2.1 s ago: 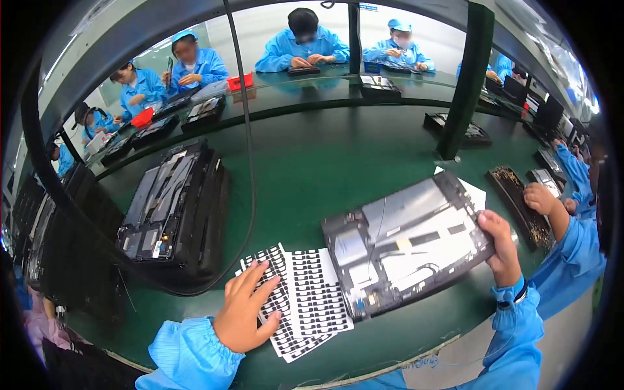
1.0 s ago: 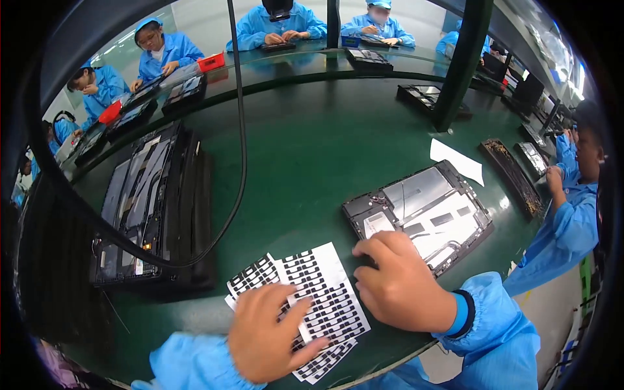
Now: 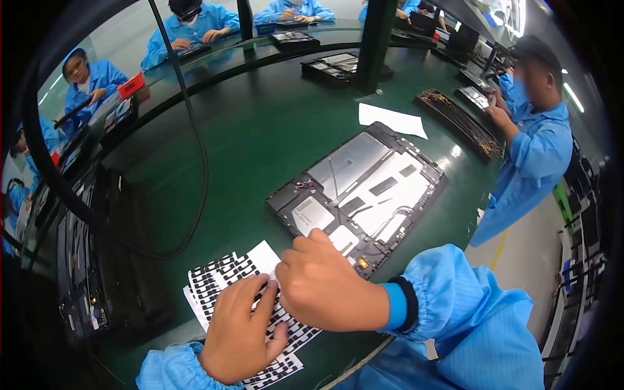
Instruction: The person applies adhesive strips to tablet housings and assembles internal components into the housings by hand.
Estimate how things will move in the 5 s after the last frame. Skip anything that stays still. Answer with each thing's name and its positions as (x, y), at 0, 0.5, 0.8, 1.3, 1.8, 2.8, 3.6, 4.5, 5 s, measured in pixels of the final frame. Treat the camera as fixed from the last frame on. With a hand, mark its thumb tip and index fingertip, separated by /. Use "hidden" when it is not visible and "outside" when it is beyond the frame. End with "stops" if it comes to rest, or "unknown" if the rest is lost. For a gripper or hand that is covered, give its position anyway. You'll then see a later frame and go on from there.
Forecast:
black tablet housing with silver interior: (357, 200) (357, 200) (368, 193) (365, 192) (367, 192) (357, 197) (366, 197) (370, 192) (372, 181)
white sheets of black adhesive strips: (244, 302) (263, 304) (259, 282) (259, 282) (259, 282) (259, 282) (269, 308) (289, 302) (289, 302)
left hand: (277, 329)/(275, 289) (280, 338)/(282, 294) (373, 306)/(390, 276) (375, 295)/(380, 278) (384, 291)/(389, 272) (397, 282)/(401, 263) (274, 292)/(276, 263) (390, 285)/(412, 254) (416, 247)/(424, 225)
right hand: (289, 289)/(295, 286) (370, 276)/(374, 273) (414, 236)/(417, 235) (411, 241)/(416, 238) (407, 245)/(411, 240) (411, 246)/(411, 238) (299, 283)/(301, 277) (443, 198)/(445, 196) (438, 203)/(443, 202)

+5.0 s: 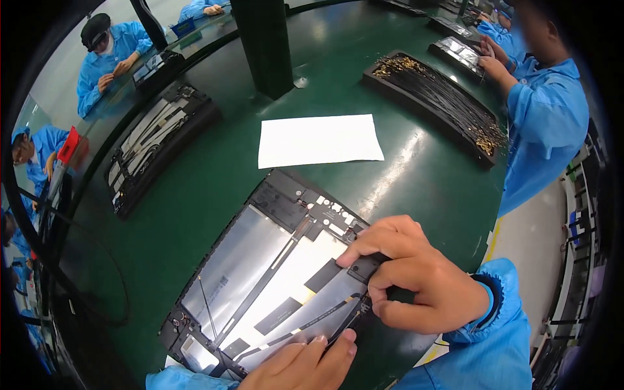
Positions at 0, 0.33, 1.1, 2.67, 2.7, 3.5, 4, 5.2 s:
black tablet housing with silver interior: (273, 285) (274, 285) (278, 281) (288, 284) (287, 284) (110, 379) (83, 378) (76, 377)
black tablet housing with silver interior: (156, 144) (156, 144) (156, 144) (156, 144) (156, 144) (156, 144) (156, 144) (114, 204)
left hand: (330, 376)/(346, 351) (332, 378)/(348, 352) (349, 367)/(362, 334) (230, 281)/(222, 238) (231, 279)/(222, 235) (79, 366)/(52, 291) (78, 369)/(66, 350) outside
right hand: (381, 306)/(390, 304) (376, 308)/(387, 304) (390, 303)/(388, 296) (380, 325)/(382, 309) (369, 334)/(375, 309) outside/(97, 310) (85, 367)/(67, 334) (168, 191)/(160, 175)

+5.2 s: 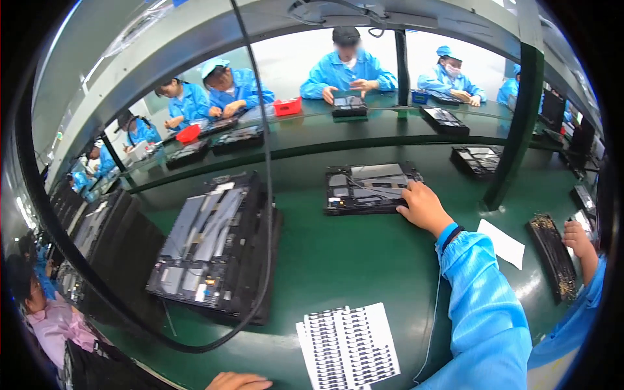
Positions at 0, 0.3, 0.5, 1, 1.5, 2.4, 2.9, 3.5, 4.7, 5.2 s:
black tablet housing with silver interior: (372, 187) (359, 189) (355, 193) (376, 171) (453, 311) (448, 320) (448, 320) (444, 323) stops
white sheets of black adhesive strips: (348, 347) (348, 347) (348, 347) (348, 347) (336, 340) (332, 349) (330, 343) (334, 333) stops
left hand: outside/(261, 382) (349, 254)/(340, 223) (329, 200)/(308, 192) (328, 194)/(315, 173) (323, 366)/(332, 342) (347, 365)/(360, 347) (341, 358)/(360, 342) outside/(417, 385) outside/(417, 385) outside/(425, 384)
right hand: (398, 210)/(403, 198) (396, 207)/(400, 202) (399, 193)/(405, 190) (433, 170)/(435, 167) (526, 291)/(520, 277) (374, 358)/(382, 354) (370, 378)/(377, 370) (452, 376)/(455, 376) unknown

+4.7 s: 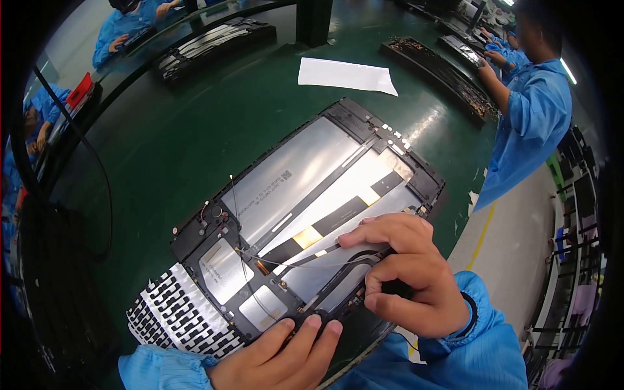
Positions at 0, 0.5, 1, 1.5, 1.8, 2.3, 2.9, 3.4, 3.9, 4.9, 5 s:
black tablet housing with silver interior: (307, 226) (307, 227) (310, 226) (303, 218) (313, 215) (313, 215) (312, 202) (311, 209) (310, 205) (320, 202) (321, 201)
white sheets of black adhesive strips: (180, 314) (180, 314) (180, 314) (180, 314) (200, 335) (197, 323) (158, 290) stops
left hand: (311, 363)/(325, 339) (332, 350)/(338, 331) (331, 353)/(341, 328) (292, 367)/(313, 337) (227, 344)/(211, 314) (216, 336)/(203, 305) (351, 330)/(378, 295) (378, 307)/(393, 279) (385, 302)/(397, 275) (405, 288)/(416, 250) (402, 287)/(413, 251)

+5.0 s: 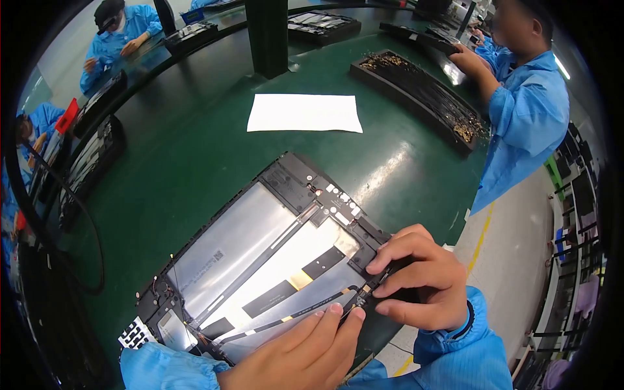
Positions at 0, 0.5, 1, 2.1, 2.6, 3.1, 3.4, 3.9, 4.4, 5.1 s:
black tablet housing with silver interior: (265, 270) (269, 266) (264, 275) (164, 215) hidden hidden (50, 333) hidden hidden hidden
black tablet housing with silver interior: (90, 168) (90, 168) (90, 168) (90, 168) (90, 168) (90, 168) (54, 225) (75, 207) (119, 158) (81, 129)
left hand: (333, 363)/(345, 334) (336, 360)/(346, 333) (337, 356)/(350, 331) (64, 231)/(98, 218) unknown
right hand: (385, 304)/(388, 294) (377, 300)/(378, 293) (374, 298)/(375, 294) outside/(269, 237) unknown

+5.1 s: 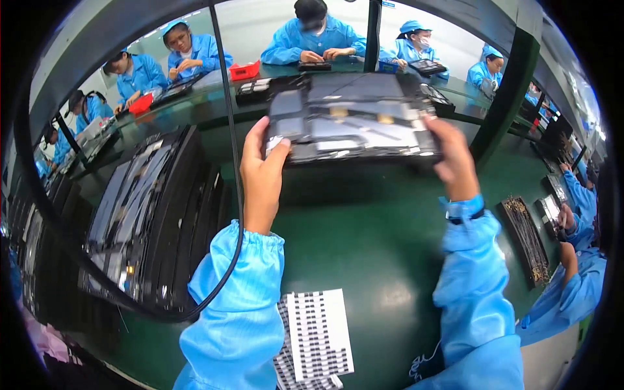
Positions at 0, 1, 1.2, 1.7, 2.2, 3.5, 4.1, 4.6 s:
black tablet housing with silver interior: (349, 119) (417, 308) stops
white sheets of black adhesive strips: (316, 336) (297, 336) (302, 337) (292, 339) (291, 340) (297, 326) stops
left hand: (281, 143)/(265, 123) (320, 364)/(333, 343) (326, 370)/(336, 347) (312, 369)/(325, 347) (312, 367)/(323, 348) (389, 389)/(398, 379) (396, 388)/(402, 375) outside/(390, 379)
right hand: (427, 117)/(419, 119) (390, 356)/(393, 353) (347, 367)/(354, 358) (324, 362)/(332, 345) (323, 365)/(329, 349) (432, 366)/(437, 364) (433, 366)/(437, 359) (434, 363)/(439, 356)

